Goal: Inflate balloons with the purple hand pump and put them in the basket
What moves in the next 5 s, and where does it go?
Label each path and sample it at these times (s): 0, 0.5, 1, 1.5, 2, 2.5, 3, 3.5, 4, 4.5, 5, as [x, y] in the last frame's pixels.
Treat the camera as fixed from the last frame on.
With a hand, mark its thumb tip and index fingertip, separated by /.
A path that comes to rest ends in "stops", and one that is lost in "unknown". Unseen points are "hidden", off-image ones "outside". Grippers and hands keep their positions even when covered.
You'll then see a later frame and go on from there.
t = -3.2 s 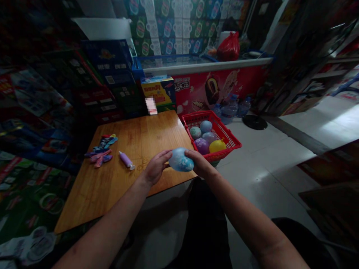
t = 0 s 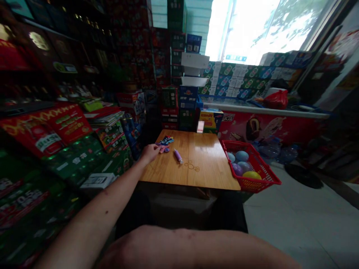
purple hand pump: [178, 156] [178, 156] [187, 154] [198, 153] [195, 151] [197, 151] [203, 150] [194, 152] [187, 154] [203, 153] [208, 151]
pink balloon with blue print: [162, 151] [162, 151] [161, 151] [179, 152] [185, 156] [183, 155] [180, 155] [185, 158] [178, 154] [172, 152] [172, 150]
left hand: [160, 148]/[160, 150] [162, 153]/[163, 152] [163, 150]/[164, 148] [177, 147]/[176, 147] [183, 150]/[182, 151] [181, 150]/[180, 152] [172, 149]/[171, 151] [184, 154]/[185, 160] [181, 149]/[181, 151] [174, 147]/[174, 149] [174, 148]/[173, 148]

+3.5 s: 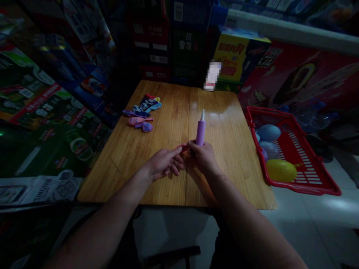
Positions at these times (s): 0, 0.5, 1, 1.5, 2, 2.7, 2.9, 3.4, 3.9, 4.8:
purple hand pump: [200, 134] [187, 137] [226, 151] [244, 155] [181, 153] [180, 153] [179, 152] [180, 151] [181, 151] [178, 151]
pink balloon with blue print: [183, 148] [169, 139] [157, 134] [155, 131] [152, 132] [158, 134] [160, 135] [161, 134] [163, 136] [158, 134]
left hand: [182, 146]/[183, 160] [174, 136]/[175, 139] [157, 129]/[158, 131] [158, 132]/[156, 131] [156, 133]/[154, 132] [165, 136]/[162, 136] [167, 137]/[164, 137] [167, 136]/[165, 135] [170, 140]/[168, 141] [167, 144]/[167, 142]
right hand: [187, 143]/[189, 145] [178, 147]/[181, 147] [218, 164]/[201, 171] [210, 188]/[202, 179] [180, 161]/[181, 159] [181, 162]/[182, 157] [181, 159]/[181, 158] [181, 157]/[182, 156] [182, 156]/[181, 156] [181, 155]/[178, 157]

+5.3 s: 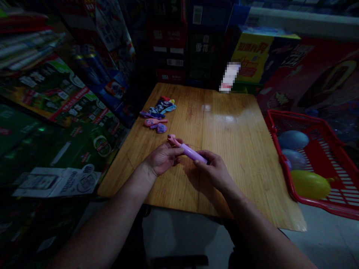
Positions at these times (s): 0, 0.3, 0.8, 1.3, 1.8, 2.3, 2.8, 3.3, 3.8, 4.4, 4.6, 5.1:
purple hand pump: [194, 155] [194, 153] [193, 153] [193, 149] [183, 134] [198, 140] [196, 141] [182, 135] [196, 143] stops
pink balloon with blue print: [172, 139] [171, 139] [171, 139] [172, 137] [158, 127] [170, 132] [168, 132] [156, 129] [161, 133] stops
left hand: [185, 149]/[182, 142] [182, 145]/[183, 140] [180, 145]/[182, 140] [181, 141]/[184, 137] [169, 130]/[173, 124] [184, 135]/[185, 130] [182, 132]/[186, 128] [168, 128]/[174, 125] [183, 135]/[187, 133] [182, 136]/[188, 133] [178, 132]/[183, 129] [182, 136]/[187, 134]
right hand: [195, 160]/[193, 155] [194, 159]/[193, 152] [194, 160]/[193, 152] [195, 155]/[194, 149] [220, 140]/[221, 140] [216, 146]/[219, 145] [216, 147]/[215, 144] [227, 145]/[227, 145] [217, 148]/[217, 145] [216, 148]/[215, 145] [224, 144]/[223, 143] [213, 149]/[214, 145]

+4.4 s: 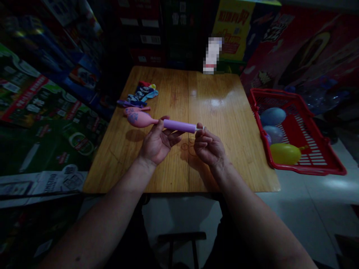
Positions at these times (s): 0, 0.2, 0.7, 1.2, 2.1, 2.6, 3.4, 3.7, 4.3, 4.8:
purple hand pump: [179, 126] [177, 124] [178, 127] [177, 128] [177, 127] [176, 128] [176, 128] [173, 127] [173, 127] [161, 120]
pink balloon with blue print: [139, 119] [137, 120] [139, 118] [139, 119] [139, 120] [136, 119] [138, 121] [126, 120] [130, 120] [115, 115]
left hand: [163, 120]/[170, 117] [158, 117]/[165, 113] [163, 120]/[169, 118] [160, 120]/[167, 118] [158, 119]/[166, 117] [161, 122]/[167, 120] [156, 118]/[164, 116] [152, 118]/[159, 115] [152, 118]/[160, 114] [142, 113]/[153, 111]
right hand: [200, 129]/[198, 126] [207, 125]/[206, 124] [197, 131]/[198, 127] [197, 131]/[198, 127] [199, 130]/[200, 126] [195, 134]/[196, 129] [200, 129]/[200, 127] [201, 129]/[202, 127] [201, 130]/[202, 127] [207, 126]/[208, 123]

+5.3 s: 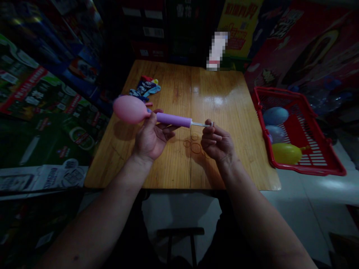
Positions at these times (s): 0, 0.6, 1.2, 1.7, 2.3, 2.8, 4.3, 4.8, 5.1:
purple hand pump: [173, 120] [174, 121] [172, 120] [180, 125] [179, 124] [179, 125] [178, 124] [178, 124] [166, 117]
pink balloon with blue print: [130, 109] [128, 110] [126, 111] [134, 117] [133, 112] [132, 114] [132, 111] [129, 112] [113, 107]
left hand: [154, 110]/[162, 110] [154, 111]/[162, 110] [152, 111]/[160, 109] [161, 115]/[168, 113] [160, 115]/[167, 114] [162, 117]/[169, 115] [157, 113]/[165, 114] [160, 115]/[168, 115] [146, 108]/[156, 108]
right hand: [208, 125]/[210, 122] [210, 123]/[211, 122] [208, 124]/[210, 121] [202, 128]/[202, 125] [200, 128]/[200, 125] [198, 130]/[199, 127] [202, 128]/[203, 126] [198, 128]/[198, 126] [209, 124]/[211, 123]

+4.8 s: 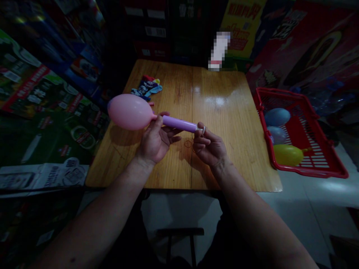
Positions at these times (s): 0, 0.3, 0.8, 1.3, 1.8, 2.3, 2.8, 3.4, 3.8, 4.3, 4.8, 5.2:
purple hand pump: [179, 124] [168, 118] [180, 125] [179, 125] [175, 124] [176, 123] [178, 125] [181, 126] [170, 120] [179, 126] [182, 126] [172, 119]
pink balloon with blue print: [131, 112] [115, 107] [129, 109] [129, 109] [125, 112] [126, 105] [129, 105] [128, 110] [119, 106] [131, 107] [132, 111] [119, 105]
left hand: [162, 115]/[169, 115] [148, 108]/[158, 108] [159, 113]/[168, 112] [162, 115]/[169, 116] [154, 112]/[163, 112] [156, 113]/[164, 111] [160, 115]/[168, 117] [161, 116]/[170, 116] [151, 111]/[160, 110] [160, 114]/[167, 113] [164, 117]/[171, 117] [154, 111]/[162, 110]
right hand: [199, 129]/[199, 126] [210, 125]/[212, 123] [201, 128]/[202, 126] [198, 130]/[198, 129] [205, 128]/[206, 127] [207, 126]/[208, 125] [199, 129]/[199, 129] [201, 130]/[201, 129] [208, 126]/[210, 126] [204, 129]/[205, 128] [202, 130]/[202, 128] [211, 125]/[212, 124]

